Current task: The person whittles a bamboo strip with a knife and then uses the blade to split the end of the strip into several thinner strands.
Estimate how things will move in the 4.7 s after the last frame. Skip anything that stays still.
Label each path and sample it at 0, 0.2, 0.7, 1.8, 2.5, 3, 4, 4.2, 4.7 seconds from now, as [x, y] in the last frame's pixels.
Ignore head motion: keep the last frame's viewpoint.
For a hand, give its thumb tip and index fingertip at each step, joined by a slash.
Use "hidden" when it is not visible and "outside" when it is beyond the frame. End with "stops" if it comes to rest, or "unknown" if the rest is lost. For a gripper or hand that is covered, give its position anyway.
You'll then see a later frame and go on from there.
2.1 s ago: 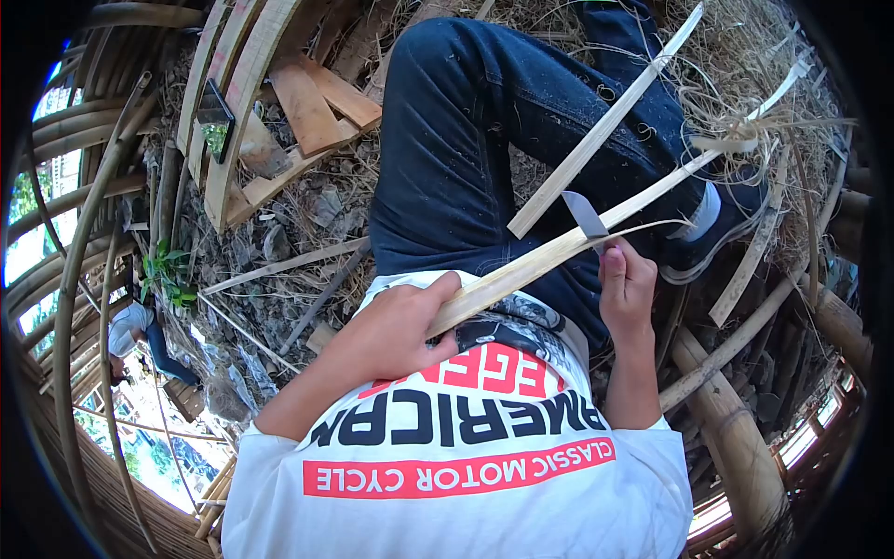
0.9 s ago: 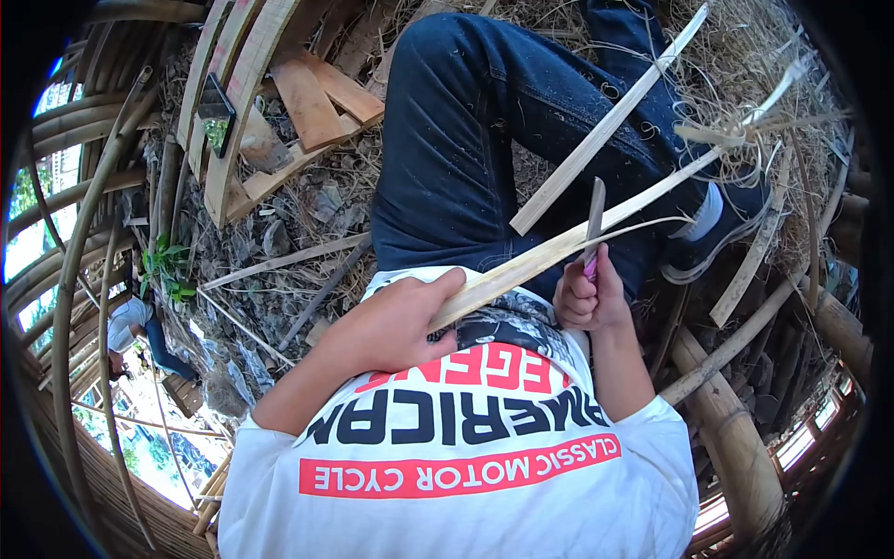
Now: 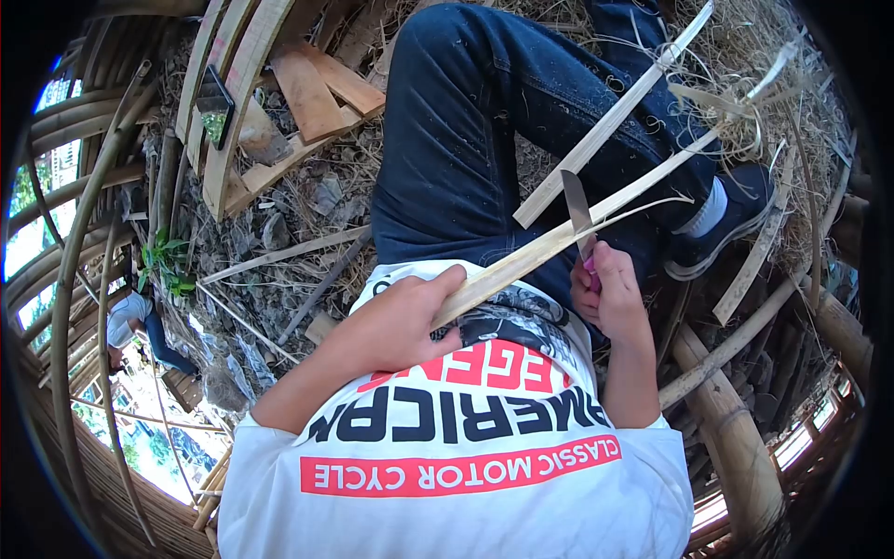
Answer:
long pale bamboo strip with frayed shavings: [587, 218] [590, 219] [585, 210] [586, 213] [597, 226] [622, 228] [616, 227] [635, 205] [689, 140]
knife with pink handle: [584, 231] [586, 230] [582, 225] [581, 230] [584, 239] [601, 242] [599, 239] [669, 219] [698, 190]
left hand: [456, 335]/[456, 285] [458, 334]/[458, 284] [455, 330]/[449, 283] [456, 331]/[453, 279] [475, 330]/[476, 276] [506, 323]/[481, 287] [506, 332]/[486, 293] [509, 324]/[485, 278] [577, 249]/[530, 237]
right hand: [599, 234]/[586, 277] [601, 234]/[588, 282] [599, 228]/[584, 270] [595, 232]/[584, 275] [593, 244]/[576, 297] [581, 264]/[576, 259] [584, 266]/[589, 291] [657, 247]/[652, 278] [663, 199]/[651, 173]

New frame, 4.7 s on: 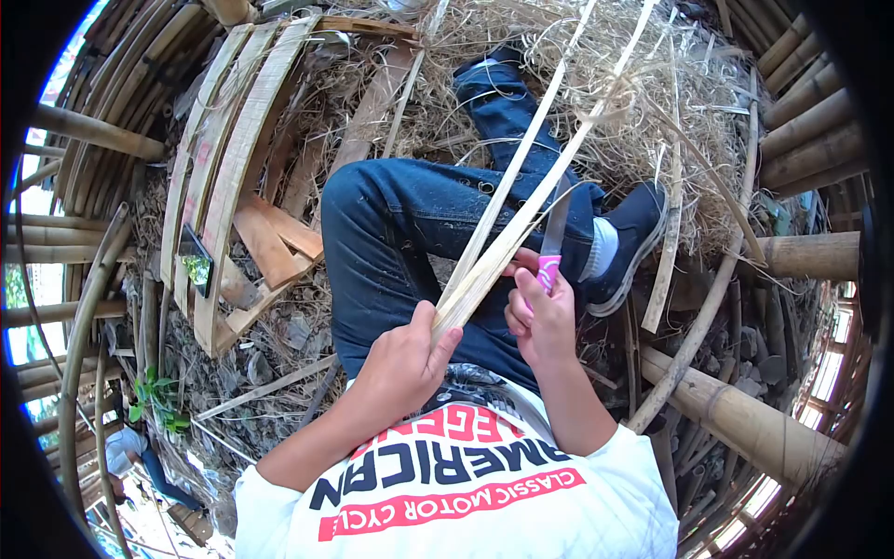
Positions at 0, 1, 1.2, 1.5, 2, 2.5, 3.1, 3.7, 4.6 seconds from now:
long pale bamboo strip with frayed shavings: [528, 212] [491, 244] [486, 244] [489, 254] [482, 261] [491, 279] [489, 281] [522, 233] [562, 239]
knife with pink handle: [552, 245] [527, 259] [503, 262] [479, 282] [481, 287] [474, 307] [475, 315] [517, 253] [542, 292]
left hand: [462, 325]/[433, 328] [435, 391]/[424, 332] [429, 393]/[421, 336] [424, 393]/[424, 343] [424, 394]/[425, 342] [408, 390]/[409, 349] [409, 391]/[419, 357] [389, 306]/[381, 258] [587, 167]/[586, 203]
right hand: [521, 265]/[513, 249] [537, 268]/[518, 275] [515, 270]/[497, 283] [498, 279]/[501, 313] [489, 286]/[495, 326] [491, 305]/[508, 342] [493, 314]/[498, 356] [538, 253]/[542, 295] [566, 279]/[574, 305]

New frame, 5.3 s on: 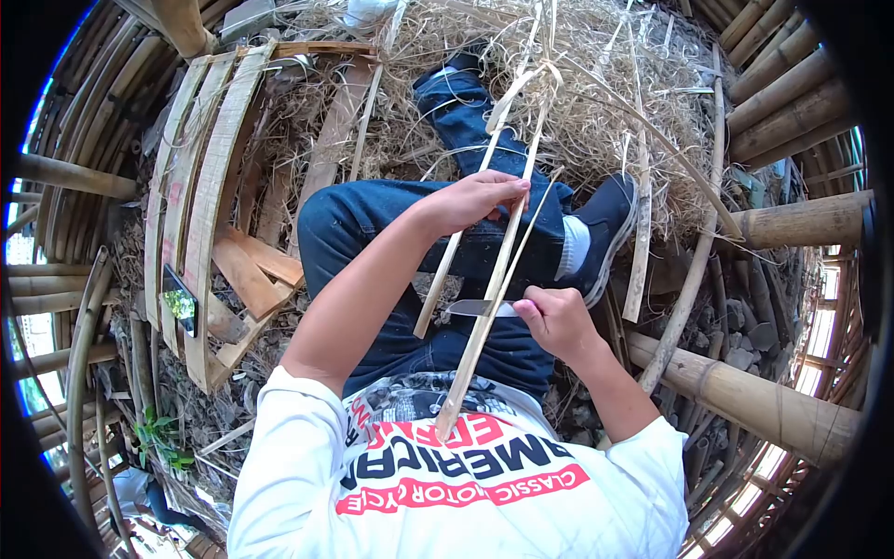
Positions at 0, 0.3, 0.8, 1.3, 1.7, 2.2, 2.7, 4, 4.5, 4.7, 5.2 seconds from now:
long pale bamboo strip with frayed shavings: [507, 252] [505, 252] [497, 251] [500, 254] [495, 252] [491, 248] [496, 252] [477, 245] [476, 251] [468, 255] [466, 255]
knife with pink handle: [497, 309] [497, 311] [493, 314] [493, 314] [488, 316] [490, 309] [497, 314] [526, 268] [459, 302] [473, 283] [477, 269]
left hand: [528, 177]/[523, 204] [524, 176]/[522, 205] [512, 173]/[512, 201] [522, 180]/[521, 200] [515, 174]/[512, 198] [508, 170]/[509, 196] [512, 179]/[514, 205] [416, 372]/[396, 353] [417, 383]/[403, 359] stops
right hand: [510, 301]/[531, 307] [509, 309]/[534, 313] [504, 316]/[522, 324] [510, 302]/[533, 326] [503, 313]/[525, 318] [508, 304]/[521, 324] [520, 305]/[533, 333] [524, 301]/[525, 300] [471, 305]/[485, 310] [482, 297]/[495, 302] [484, 283]/[501, 292]

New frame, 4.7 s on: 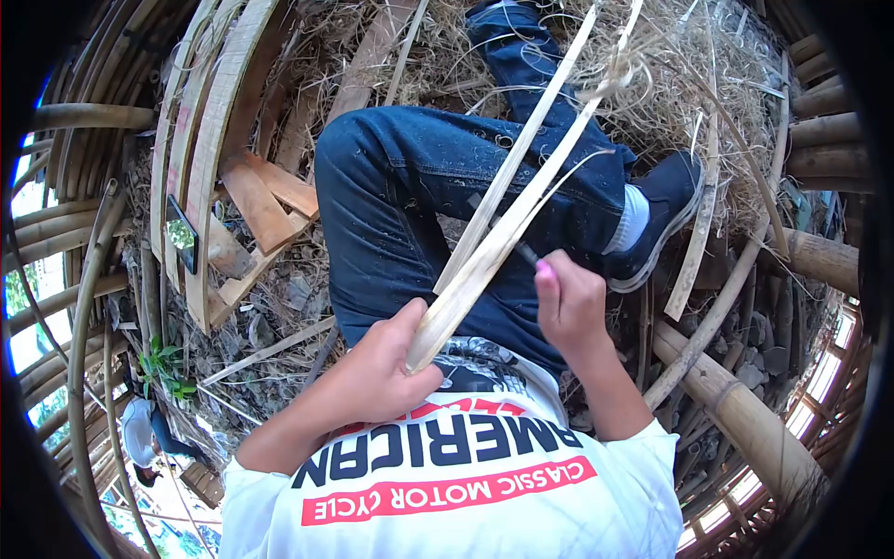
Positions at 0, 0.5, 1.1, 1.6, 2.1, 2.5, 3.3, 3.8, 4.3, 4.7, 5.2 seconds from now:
long pale bamboo strip with frayed shavings: [520, 212] [517, 211] [514, 220] [510, 234] [512, 235] [511, 234] [516, 242] [518, 243] [526, 220] [510, 187] [526, 163]
knife with pink handle: [520, 246] [526, 229] [516, 225] [514, 228] [518, 220] [569, 186] [492, 269] [493, 260] [497, 239] [519, 192] [510, 189]
left hand: [434, 364]/[425, 330] [432, 364]/[421, 329] [434, 372]/[420, 334] [432, 380]/[420, 338] [428, 386]/[415, 348] [423, 383]/[411, 346] [455, 359]/[444, 363] [452, 386]/[452, 365] [450, 403]/[449, 366] [442, 390]/[437, 356] [439, 389]/[433, 355]
right hand: [529, 266]/[540, 272] [532, 248]/[549, 261] [528, 250]/[549, 258] [530, 247]/[552, 251] [540, 241]/[560, 253] [581, 200]/[591, 221] [511, 290]/[533, 294] [513, 272]/[541, 282] [513, 258]/[537, 268] [534, 217]/[550, 235] [531, 209]/[542, 225]

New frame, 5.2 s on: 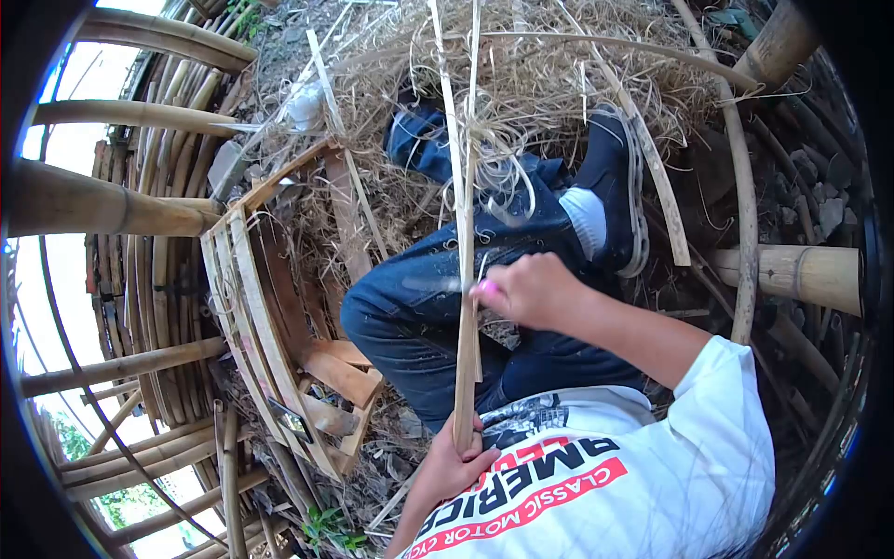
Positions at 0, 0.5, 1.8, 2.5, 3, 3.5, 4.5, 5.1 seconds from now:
long pale bamboo strip with frayed shavings: [468, 252] [463, 230] [453, 260] [445, 264] [434, 275] [448, 286] [453, 294] [443, 313]
knife with pink handle: [458, 285] [468, 223] [464, 286] [473, 272] [485, 308] [555, 280] [509, 291] [474, 309]
left hand: [500, 449]/[482, 426] [492, 438]/[471, 420] [442, 422]/[432, 405] [445, 412]/[427, 397] [425, 411]/[395, 399] [415, 410]/[390, 416] [411, 411]/[391, 416] [398, 424]/[377, 436]
right hand: [477, 291]/[506, 288] [481, 232]/[508, 233] [481, 297]/[512, 296] [486, 283]/[517, 287] [506, 311]/[511, 334] [582, 295]/[567, 282] [533, 301]/[521, 288] [493, 316]/[496, 348]

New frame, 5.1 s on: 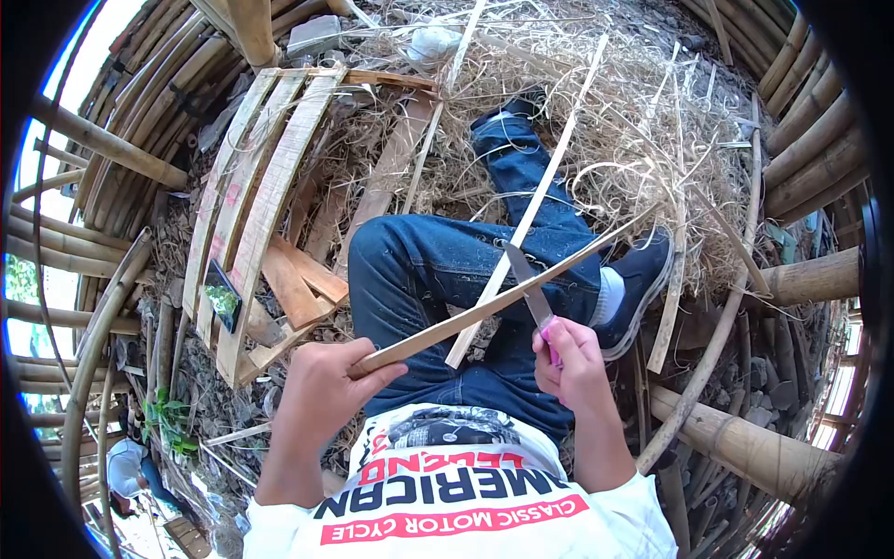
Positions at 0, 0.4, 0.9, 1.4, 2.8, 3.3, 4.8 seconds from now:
long pale bamboo strip with frayed shavings: [517, 292] [531, 285] [518, 270] [535, 273] [526, 263] [541, 283] [525, 250]
knife with pink handle: [538, 305] [518, 310] [512, 300] [528, 303] [519, 294] [525, 306] [541, 269]
left hand: [402, 368]/[366, 369] [418, 359]/[382, 362] [419, 352]/[384, 359] [452, 360]/[419, 368] [431, 337]/[401, 343] [421, 343]/[400, 340] [416, 323]/[410, 303]
right hand: [550, 319]/[535, 346] [534, 331]/[529, 363] [531, 309]/[533, 353] [521, 324]/[506, 356] [548, 307]/[532, 339] [558, 320]/[548, 348] [571, 305]/[556, 334]

